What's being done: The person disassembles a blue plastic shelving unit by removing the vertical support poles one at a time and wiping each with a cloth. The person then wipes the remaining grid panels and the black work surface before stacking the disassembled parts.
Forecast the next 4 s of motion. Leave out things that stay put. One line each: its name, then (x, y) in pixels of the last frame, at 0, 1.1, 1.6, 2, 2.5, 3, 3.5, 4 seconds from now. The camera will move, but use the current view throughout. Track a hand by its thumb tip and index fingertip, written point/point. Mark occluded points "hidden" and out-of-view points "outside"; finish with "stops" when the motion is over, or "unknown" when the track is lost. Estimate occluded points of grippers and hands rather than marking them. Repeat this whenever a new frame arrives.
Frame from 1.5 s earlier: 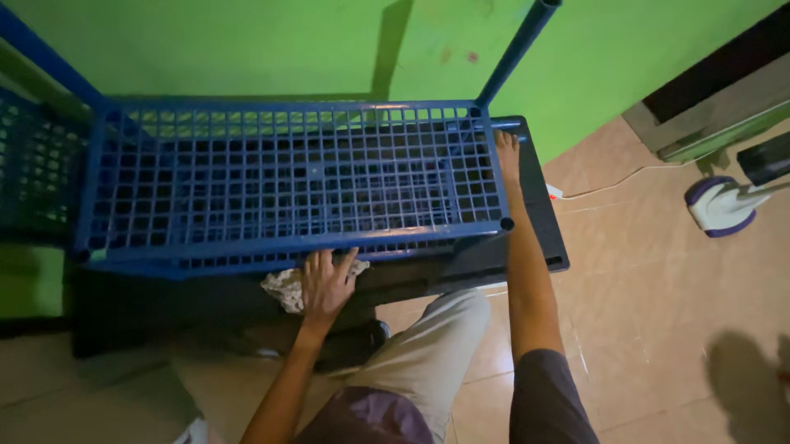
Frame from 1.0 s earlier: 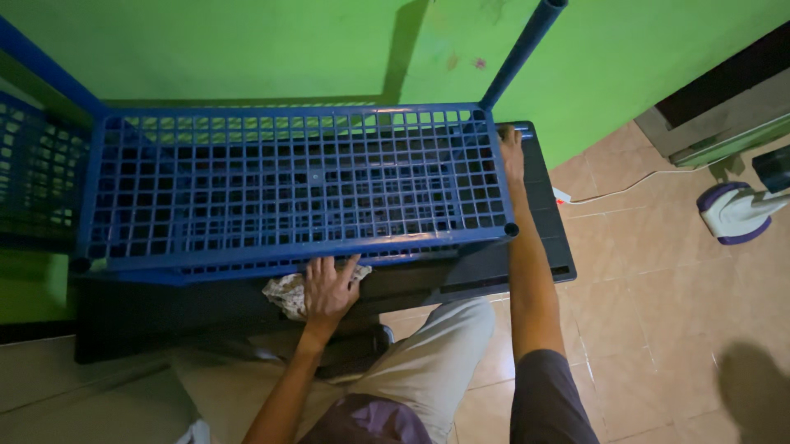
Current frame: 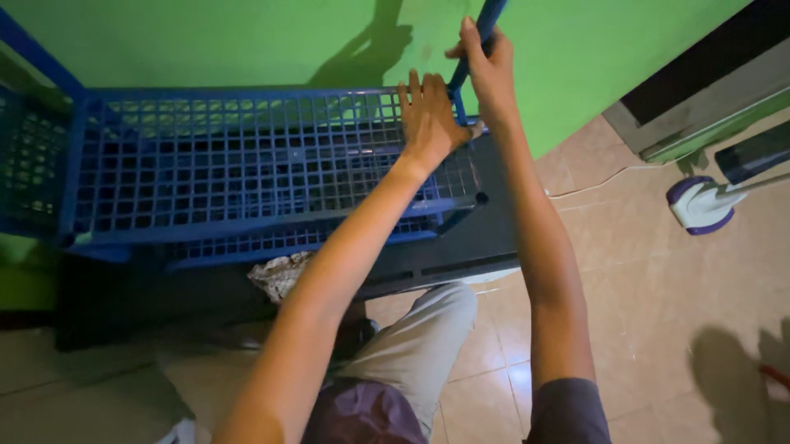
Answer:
blue plastic pole: (478, 37) (531, 64) (261, 182) (212, 240) (223, 264) (249, 289) (304, 312) (326, 301)
crumpled beige cloth: (281, 275) (281, 275) (281, 275) (292, 298) (321, 285) (325, 306) (331, 302) (368, 280)
left hand: (483, 124)/(436, 68) (456, 86)/(452, 58) (261, 191)/(295, 148) (184, 225)/(222, 199) (179, 253)/(231, 252) (230, 271)/(260, 254) (302, 312)/(314, 306) (330, 314)/(324, 292)
right hand: (465, 20)/(464, 36) (516, 46)/(511, 61) (334, 271)/(336, 239) (305, 307)/(299, 284) (311, 298)/(309, 275) (320, 313)/(319, 289) (344, 326)/(320, 302) (362, 303)/(344, 279)

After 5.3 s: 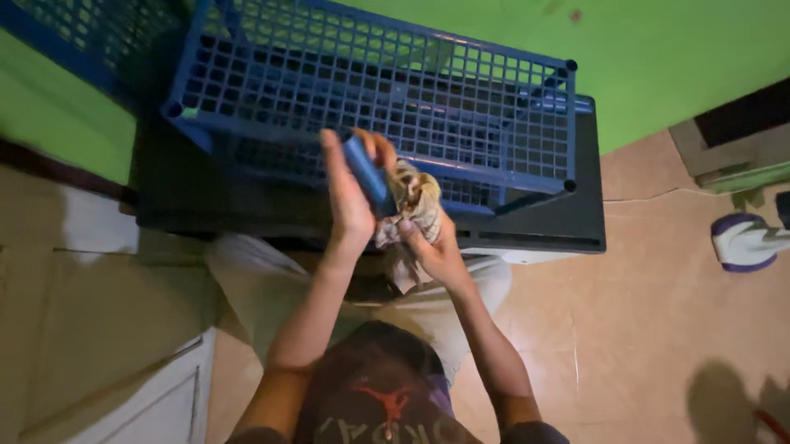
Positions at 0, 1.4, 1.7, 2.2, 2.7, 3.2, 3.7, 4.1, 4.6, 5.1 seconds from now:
blue plastic pole: (374, 185) (277, 209) (394, 236) (586, 159) (564, 103) (566, 104) (556, 108) stops
crumpled beige cloth: (413, 220) (342, 202) stops
left hand: (319, 136)/(364, 160) (236, 199)/(256, 207) (370, 203)/(387, 211) (408, 198)/(402, 175) (408, 197)/(404, 176) (408, 199)/(405, 175) (411, 204)/(405, 176) (263, 101)/(250, 92) (258, 1)/outside (256, 1)/outside
right hand: (403, 221)/(401, 199) (332, 230)/(348, 183) (403, 250)/(410, 215) (590, 156)/(591, 135) (566, 107)/(564, 93) (570, 108)/(568, 97) (616, 73)/(626, 53) (484, 12)/outside outside outside

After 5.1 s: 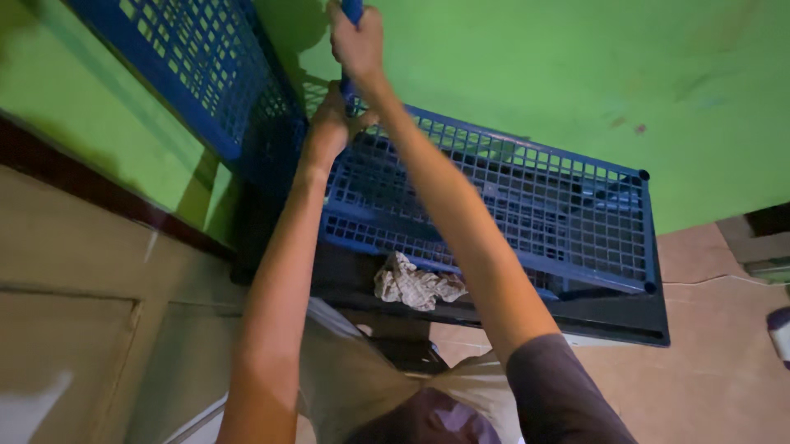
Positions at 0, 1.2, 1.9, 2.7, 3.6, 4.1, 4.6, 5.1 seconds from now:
blue plastic pole: (351, 37) hidden (370, 260) (449, 357) (463, 285) (460, 326) (466, 317) (487, 303)
crumpled beige cloth: (415, 285) (415, 285) (415, 285) (494, 342) (463, 312) (465, 346) (470, 331) (517, 305)
left hand: (378, 115)/(351, 82) (384, 108)/(349, 70) (395, 260)/(385, 245) (476, 335)/(465, 354) (445, 275)/(471, 241) (430, 276)/(438, 301) (427, 280)/(437, 289) (472, 309)/(469, 294)

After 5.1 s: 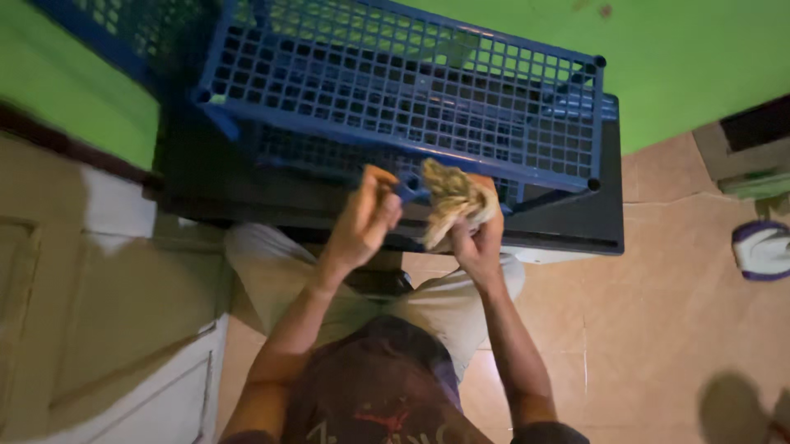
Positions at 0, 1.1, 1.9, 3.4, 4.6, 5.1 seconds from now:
blue plastic pole: (405, 187) (313, 212) (645, 143) (581, 109) stops
crumpled beige cloth: (452, 201) (373, 196) (369, 192) (370, 188) (541, 186) (391, 34)
blue plastic grid panel: (412, 81) (412, 81) (412, 81) (412, 81) (415, 74) (424, 92)
left hand: (390, 195)/(394, 185) (263, 223)/(277, 194) (452, 203)/(450, 178) (399, 191)/(402, 180) (193, 86)/(213, 88) (201, 104)/(223, 106)
right hand: (456, 212)/(461, 189) (362, 223)/(364, 188) (653, 164)/(662, 139) (509, 227)/(510, 215) (543, 163)/(542, 138) (358, 23)/outside

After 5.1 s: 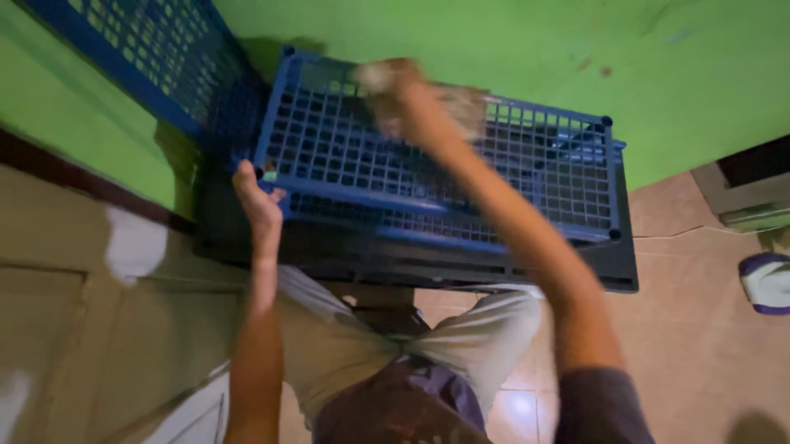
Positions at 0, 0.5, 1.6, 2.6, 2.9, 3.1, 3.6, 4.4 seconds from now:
crumpled beige cloth: (413, 101) (534, 107) (316, 169) (483, 205) (643, 230) (579, 235) (583, 249) (583, 249)
blue plastic grid panel: (442, 148) (440, 140) (439, 133) (441, 136) (440, 129) (435, 127) (434, 133) (439, 139)
left hand: (240, 166)/(257, 165) (244, 179)/(256, 179) (277, 180)/(265, 164) (286, 177)/(281, 172) (286, 175)/(281, 163) (283, 177)/(263, 159) (269, 174)/(260, 166) (281, 181)/(268, 151)
right hand: (385, 94)/(388, 71) (539, 92)/(537, 76) (323, 180)/(319, 138) (492, 214)/(490, 188) (636, 220)/(637, 213) (570, 220)/(587, 216) (547, 201)/(567, 170) (627, 227)/(604, 221)

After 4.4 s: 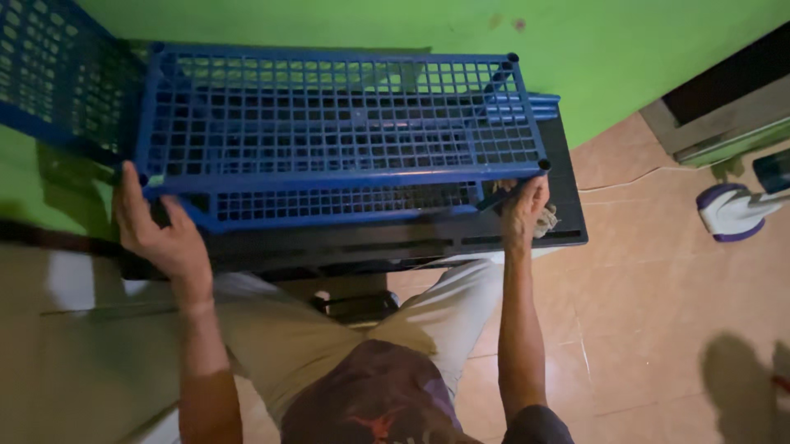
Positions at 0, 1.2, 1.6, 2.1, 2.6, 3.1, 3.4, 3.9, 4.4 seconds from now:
blue plastic grid panel: (348, 118) (345, 109) (341, 114) (336, 117) (330, 115) (305, 72) (179, 39) (52, 33) outside
left hand: (159, 190)/(125, 160) (113, 43)/(126, 28) (137, 71)/(146, 68) (153, 86)/(148, 83) (102, 90)/(128, 86) outside outside outside outside
right hand: (537, 177)/(518, 175) (536, 157)/(523, 140) (479, 70)/(480, 60) (483, 87)/(483, 73) (549, 139)/(515, 138) (538, 105)/(516, 111) (452, 100)/(430, 113) (339, 225)/(335, 175) (347, 228)/(337, 184)

